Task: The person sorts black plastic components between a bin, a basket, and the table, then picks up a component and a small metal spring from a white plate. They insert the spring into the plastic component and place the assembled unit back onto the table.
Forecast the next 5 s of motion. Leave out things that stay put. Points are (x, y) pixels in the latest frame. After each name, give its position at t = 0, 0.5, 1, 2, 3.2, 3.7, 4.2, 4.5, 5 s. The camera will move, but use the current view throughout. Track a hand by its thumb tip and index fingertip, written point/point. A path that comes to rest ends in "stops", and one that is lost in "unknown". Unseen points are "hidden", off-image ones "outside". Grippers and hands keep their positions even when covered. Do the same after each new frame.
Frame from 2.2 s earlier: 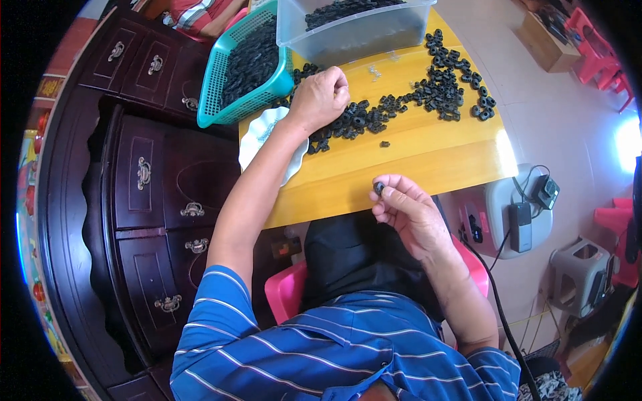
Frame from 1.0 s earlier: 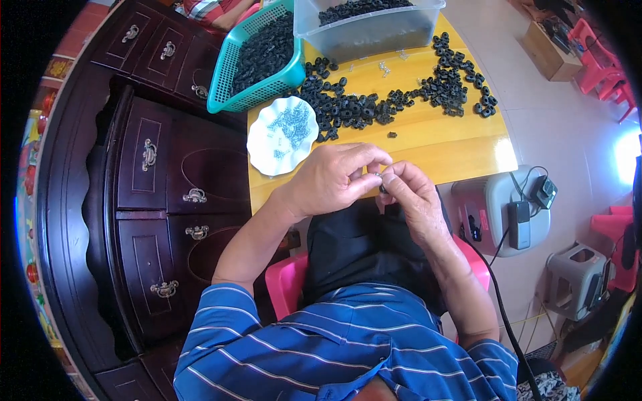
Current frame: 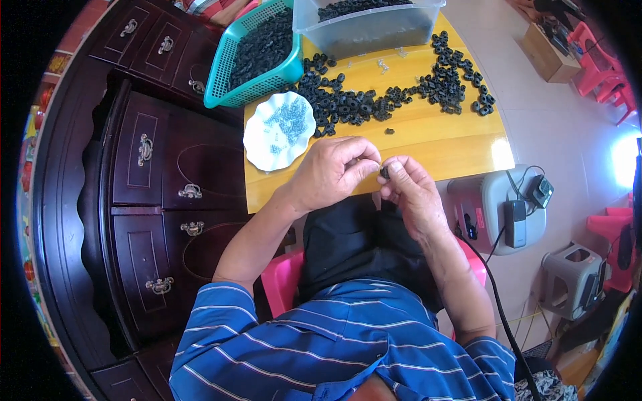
small black plastic insert: (389, 131) (389, 131) (389, 131) (389, 131) (389, 131) (389, 131) (392, 129) (395, 130) (368, 153)
left hand: (375, 165)/(372, 161) (382, 173)/(379, 165) (390, 179)/(383, 173) (399, 140)/(398, 127) (380, 143)/(374, 136) (392, 135)/(385, 129) (391, 132)/(386, 129) (394, 133)/(390, 132) (366, 156)/(364, 153)

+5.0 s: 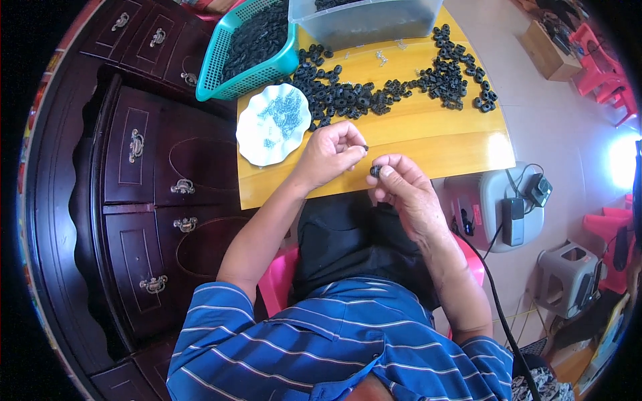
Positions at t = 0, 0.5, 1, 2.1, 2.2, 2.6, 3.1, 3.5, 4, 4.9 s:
small black plastic insert: (366, 148) (365, 167) (370, 170) (373, 170) (373, 171) (373, 171) (375, 170) (375, 169) hidden hidden
left hand: (363, 151)/(361, 148) (357, 164)/(359, 162) (366, 168)/(368, 165) (365, 168)/(368, 165) (366, 169)/(369, 165) (366, 169)/(369, 166) (368, 172)/(369, 166) (369, 170)/(371, 164) (368, 167)/(368, 168) (370, 168)/(365, 178)

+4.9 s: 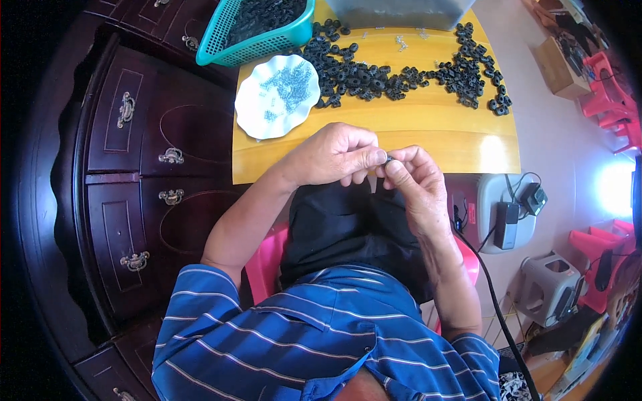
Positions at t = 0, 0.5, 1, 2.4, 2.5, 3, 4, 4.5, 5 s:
black plastic ring housing: (388, 159) (379, 171) (377, 170) (394, 154) (395, 155) (394, 156) hidden hidden hidden
left hand: (382, 154)/(374, 163) (372, 165)/(351, 182) (372, 170)/(352, 173) (388, 163)/(392, 144) (389, 163)/(393, 147) (389, 166)/(388, 150) (260, 17)/outside (289, 105)/(296, 96) (307, 156)/(312, 150)
right hand: (392, 162)/(389, 159) (384, 173)/(382, 169) (378, 174)/(381, 170) (410, 152)/(400, 152) (410, 152)/(400, 152) (407, 152)/(397, 151) (393, 159)/(384, 154) (393, 162)/(387, 154) unknown

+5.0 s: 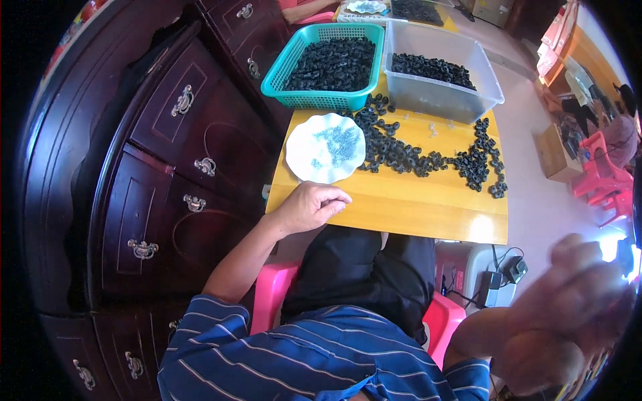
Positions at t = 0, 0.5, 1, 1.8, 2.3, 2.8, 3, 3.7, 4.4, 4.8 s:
left hand: (344, 205)/(348, 201) (332, 214)/(337, 210) (345, 218)/(350, 214) (346, 262)/(351, 257) (352, 254)/(357, 248) (408, 186)/(411, 162) (411, 169)/(411, 148) (409, 173)/(411, 164) (423, 206)/(424, 199) (398, 125)/(398, 122)
right hand: (536, 327)/(579, 280) (558, 385)/(584, 366) unknown

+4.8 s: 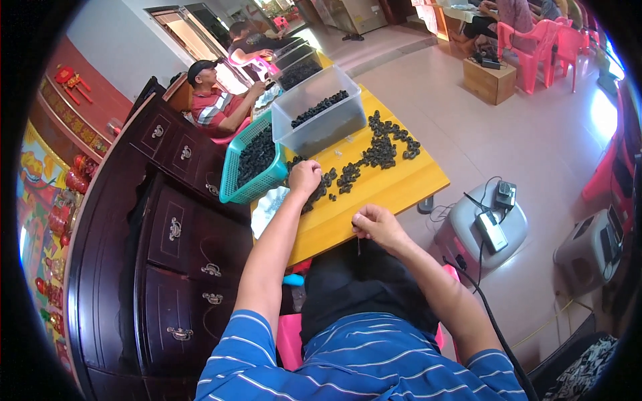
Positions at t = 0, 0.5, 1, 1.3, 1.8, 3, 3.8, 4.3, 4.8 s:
black plastic ring housing: (360, 215) (354, 221) (349, 227) (351, 234) (346, 266) hidden hidden hidden (348, 256)
small metal spring: hidden hidden hidden (339, 244) (341, 264) hidden hidden hidden hidden
left hand: (318, 169)/(318, 167) (321, 169)/(321, 170) (316, 181)/(315, 183) (330, 245)/(331, 242) (337, 266)/(338, 262) (332, 266)/(335, 264) (332, 269)/(334, 267) (325, 258)/(327, 248) (335, 208)/(331, 196)
right hand: (354, 216)/(355, 223) (349, 223)/(350, 229) (350, 219)/(351, 225) (353, 230)/(352, 234) (350, 263)/(347, 265) (345, 270)/(340, 268) (337, 270)/(340, 272) (337, 257)/(335, 262) (352, 253)/(346, 256)

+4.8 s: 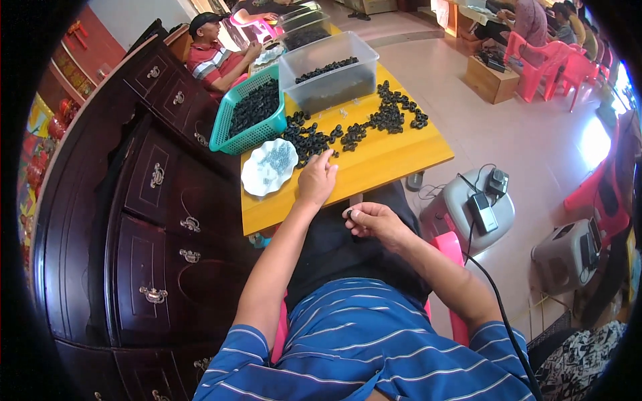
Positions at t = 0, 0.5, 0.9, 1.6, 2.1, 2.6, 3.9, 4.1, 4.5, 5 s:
black plastic ring housing: (348, 215) (348, 216) (348, 220) (344, 224) (346, 227) (350, 229) (345, 229) stops
small black plastic insert: hidden hidden (335, 203) (339, 218) (342, 226) hidden hidden hidden hidden hidden
left hand: (335, 167)/(332, 153) (341, 169)/(340, 165) (332, 199)/(335, 201) (332, 215)/(338, 219) (339, 220)/(340, 225) (345, 224)/(343, 231) (350, 233)/(343, 223) stops
right hand: (353, 212)/(346, 215) (352, 213)/(344, 217) (351, 218)/(345, 221) (349, 223)/(346, 224) (351, 223)/(347, 223) (354, 226)/(355, 228) (350, 223)/(350, 226) stops

